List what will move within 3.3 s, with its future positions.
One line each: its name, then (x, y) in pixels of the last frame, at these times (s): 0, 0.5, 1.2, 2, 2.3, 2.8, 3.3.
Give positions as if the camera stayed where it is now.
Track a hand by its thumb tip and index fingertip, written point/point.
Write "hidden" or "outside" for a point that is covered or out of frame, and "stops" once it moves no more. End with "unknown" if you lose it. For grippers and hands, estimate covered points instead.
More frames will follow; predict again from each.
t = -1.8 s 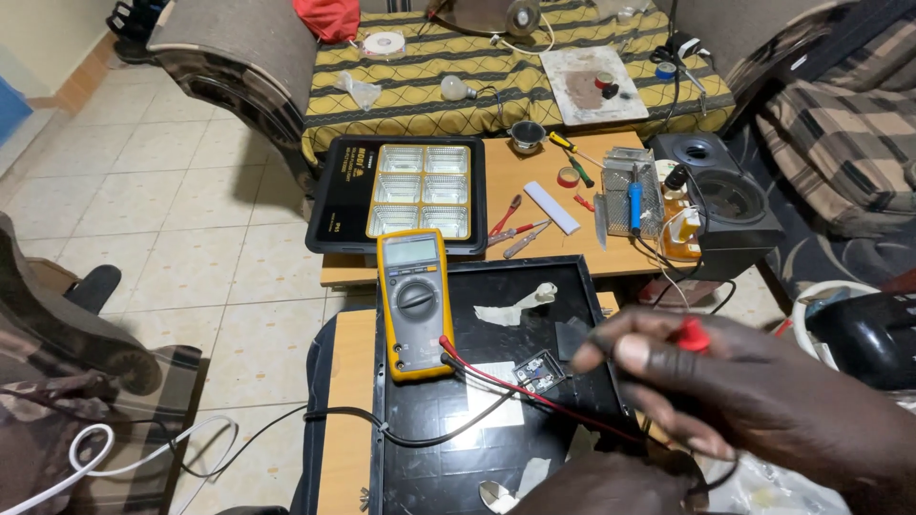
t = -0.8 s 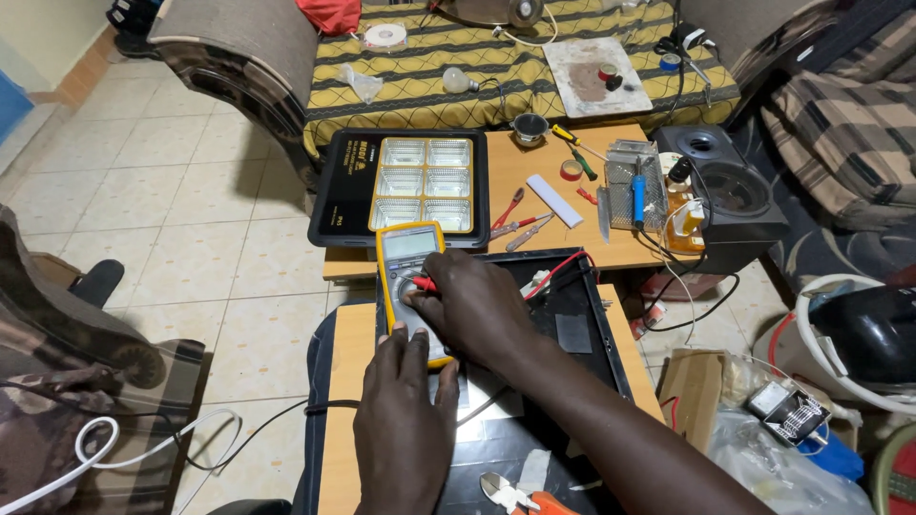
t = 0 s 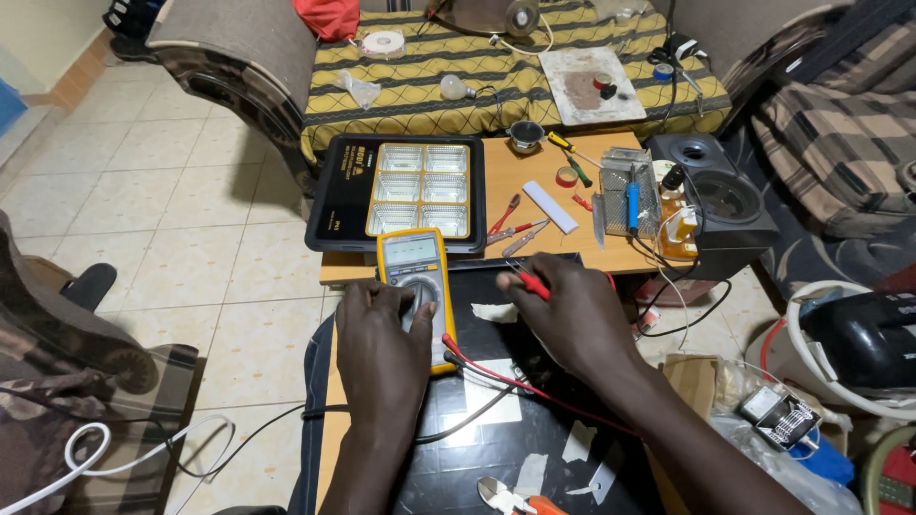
red test probe with lead: (534, 285) (472, 334) (482, 330) (572, 312) (579, 313) (554, 321) (544, 342)
black test probe with lead: (527, 272) (465, 320) (475, 315) (563, 299) hidden hidden hidden
black cable with orange-tipped plug: (326, 409) (326, 409) (326, 409) (326, 409) (350, 422) (458, 464) (530, 365)
left hand: (426, 306)/(409, 296) (416, 305)/(416, 290) (416, 305)/(425, 283) (281, 396)/(287, 414) (294, 398)/(295, 401) (346, 346)/(360, 296) (320, 272)/(390, 272)
right hand: (502, 278)/(540, 303) (447, 342)/(461, 340) (464, 340)/(467, 303) (549, 312)/(550, 302) (554, 312)/(546, 304) (509, 312)/(480, 346) (486, 372)/(477, 374)

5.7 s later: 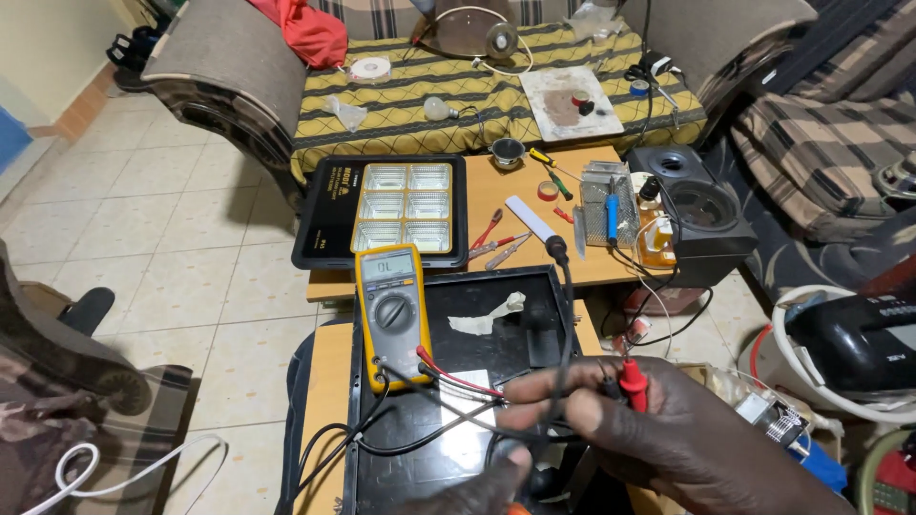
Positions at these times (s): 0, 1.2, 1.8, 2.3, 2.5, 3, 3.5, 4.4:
red test probe with lead: (633, 386) (556, 459) (543, 463) (544, 461) (550, 464) (554, 460) (537, 454) (552, 453)
black test probe with lead: (611, 389) (538, 462) (527, 467) (527, 459) (533, 460) (536, 454) (522, 451) (535, 450)
black cable with orange-tipped plug: (565, 336) (479, 430) (470, 431) (465, 424) (466, 424) (472, 424) (469, 426) (465, 433)
right hand: (571, 384)/(519, 382) (488, 480)/(495, 479) (483, 491)/(491, 477) (487, 462)/(481, 477) (485, 464)/(482, 480) (493, 457)/(477, 467) (483, 451)/(477, 469) (489, 457)/(487, 469)

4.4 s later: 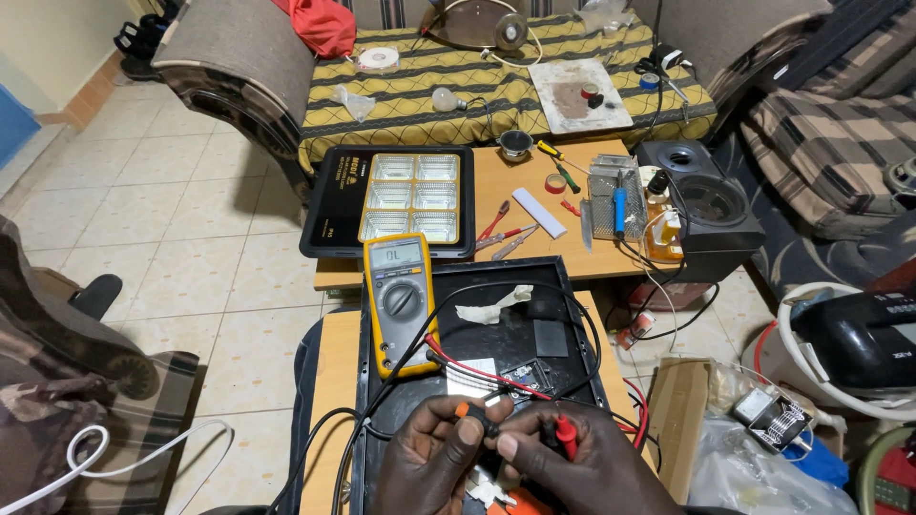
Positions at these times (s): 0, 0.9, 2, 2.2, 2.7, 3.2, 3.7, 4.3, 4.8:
red test probe with lead: (565, 435) (558, 430) (556, 433) (554, 432) (547, 440) (615, 380) (611, 411) (553, 498) (601, 438)
black test probe with lead: (548, 432) (541, 430) (539, 432) (537, 431) (530, 437) (592, 384) (588, 405) (516, 450) (478, 444)
black cable with orange-tipped plug: (475, 416) (475, 417) (485, 417) (490, 404) (473, 414) (482, 434) (516, 443) (497, 467) (490, 463)
left hand: (474, 419)/(477, 407) (472, 417)/(478, 395) (499, 435)/(477, 386) (503, 435)/(475, 400) (461, 396)/(470, 380) (486, 417)/(486, 379) (482, 426)/(505, 431) (484, 425)/(520, 424) (468, 427)/(497, 441)
right hand: (501, 438)/(499, 450) (501, 434)/(492, 437) (500, 442)/(506, 453) (500, 437)/(496, 449) (493, 445)/(493, 455) (583, 366)/(598, 372) (550, 399)/(536, 374) (520, 483)/(483, 418) (545, 424)/(521, 422)

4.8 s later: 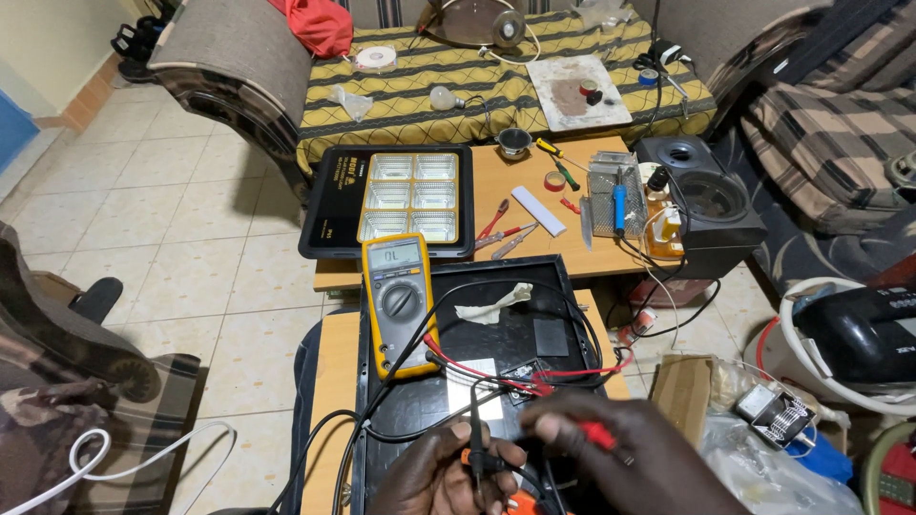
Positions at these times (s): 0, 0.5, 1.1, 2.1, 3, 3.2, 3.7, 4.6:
red test probe with lead: (598, 436) (559, 481) (555, 454) (564, 456) (591, 359) (577, 366) (525, 449) (536, 443)
black test probe with lead: (477, 443) (446, 418) (414, 414) (416, 414) (424, 413) stops
black cable with orange-tipped plug: (488, 462) (497, 461) (506, 427) (488, 426) (485, 440) (495, 437) (495, 432) (504, 420)
left hand: (466, 426)/(496, 440) (436, 408)/(474, 399) (432, 418)/(423, 399) (449, 408)/(448, 414) (454, 407)/(461, 412) (452, 408)/(460, 414) (458, 411)/(463, 416) (460, 405)/(464, 407)
right hand: (542, 424)/(519, 421) (517, 488)/(526, 488) (500, 454)/(521, 457) (532, 420)/(504, 421) (579, 356)/(592, 304) (585, 362)/(553, 332) (506, 449)/(495, 425) (513, 432)/(490, 410)

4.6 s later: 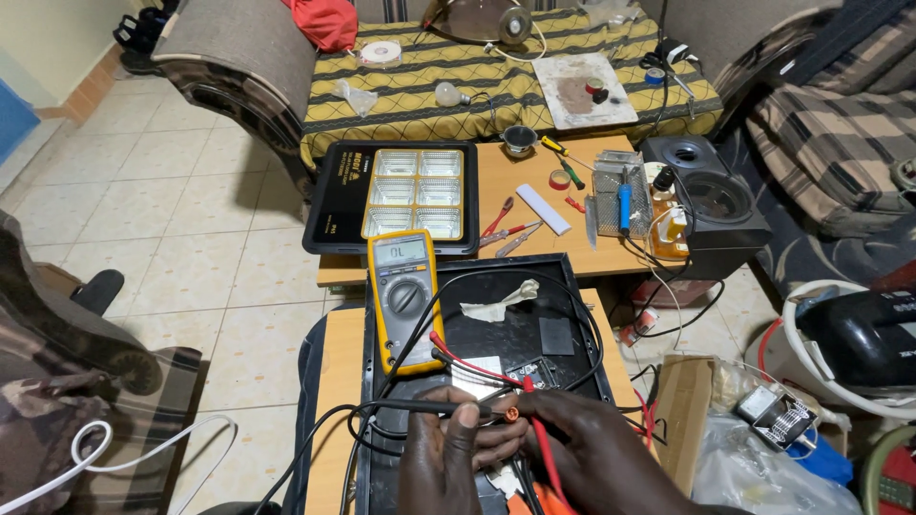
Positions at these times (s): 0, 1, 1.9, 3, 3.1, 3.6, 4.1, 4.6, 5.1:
red test probe with lead: (542, 441) (586, 384) (579, 383) (596, 389) (596, 389) (596, 388) (588, 381) (584, 378) (581, 376)
right hand: (519, 429)/(496, 407) (575, 382)/(560, 368) (567, 382)/(550, 362) (579, 381)/(561, 380) (580, 381)/(561, 380) (578, 381)/(561, 381) (574, 377)/(557, 372) (570, 376)/(554, 366) (564, 378)/(549, 360)

